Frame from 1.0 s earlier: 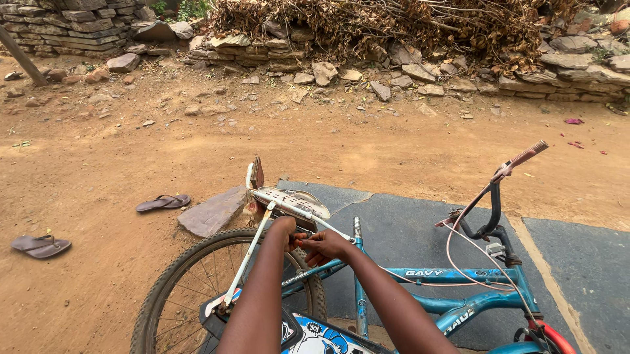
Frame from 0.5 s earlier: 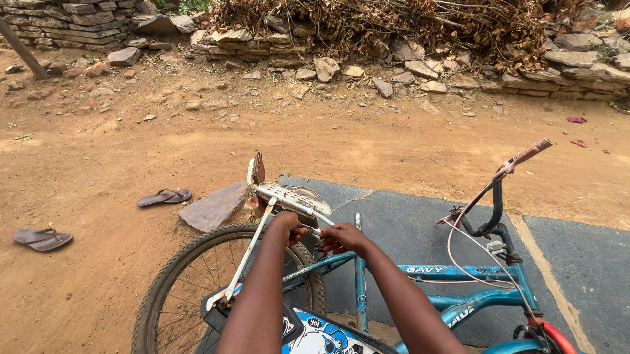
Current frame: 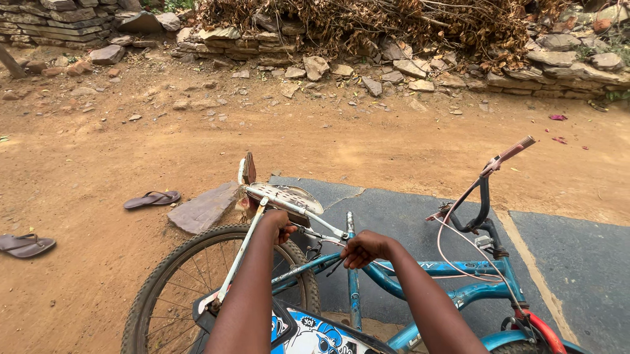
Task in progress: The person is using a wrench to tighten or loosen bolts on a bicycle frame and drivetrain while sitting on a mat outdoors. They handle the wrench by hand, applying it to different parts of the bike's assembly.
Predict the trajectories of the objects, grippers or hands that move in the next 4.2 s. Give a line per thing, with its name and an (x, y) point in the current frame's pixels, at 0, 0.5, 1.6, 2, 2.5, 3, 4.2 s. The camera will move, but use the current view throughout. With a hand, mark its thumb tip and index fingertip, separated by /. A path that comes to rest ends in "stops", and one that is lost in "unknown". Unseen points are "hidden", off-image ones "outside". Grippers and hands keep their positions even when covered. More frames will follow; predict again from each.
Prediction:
left hand: (284, 220)/(291, 225) (288, 216)/(295, 222) (292, 216)/(298, 220) (293, 220)/(300, 222) (272, 218)/(278, 223) (268, 219)/(275, 224) (283, 216)/(287, 219)
right hand: (348, 248)/(342, 255) (347, 275)/(345, 270) (335, 263)/(328, 268) (330, 269)/(325, 277) (332, 263)/(328, 273) (328, 271)/(324, 282) (339, 271)/(335, 281)

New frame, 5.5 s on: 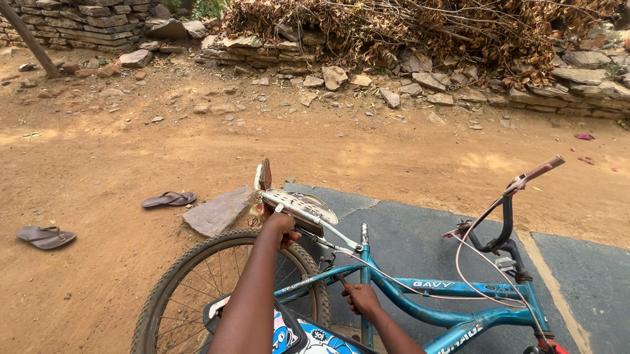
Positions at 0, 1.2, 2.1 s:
small metal wrench: (344, 283) (346, 283) (371, 237)
left hand: (290, 225)/(294, 231) (297, 225)/(300, 230) (333, 200)/(330, 206)
right hand: (346, 284)/(343, 294) (348, 288)/(348, 293) (368, 235)/(371, 246)

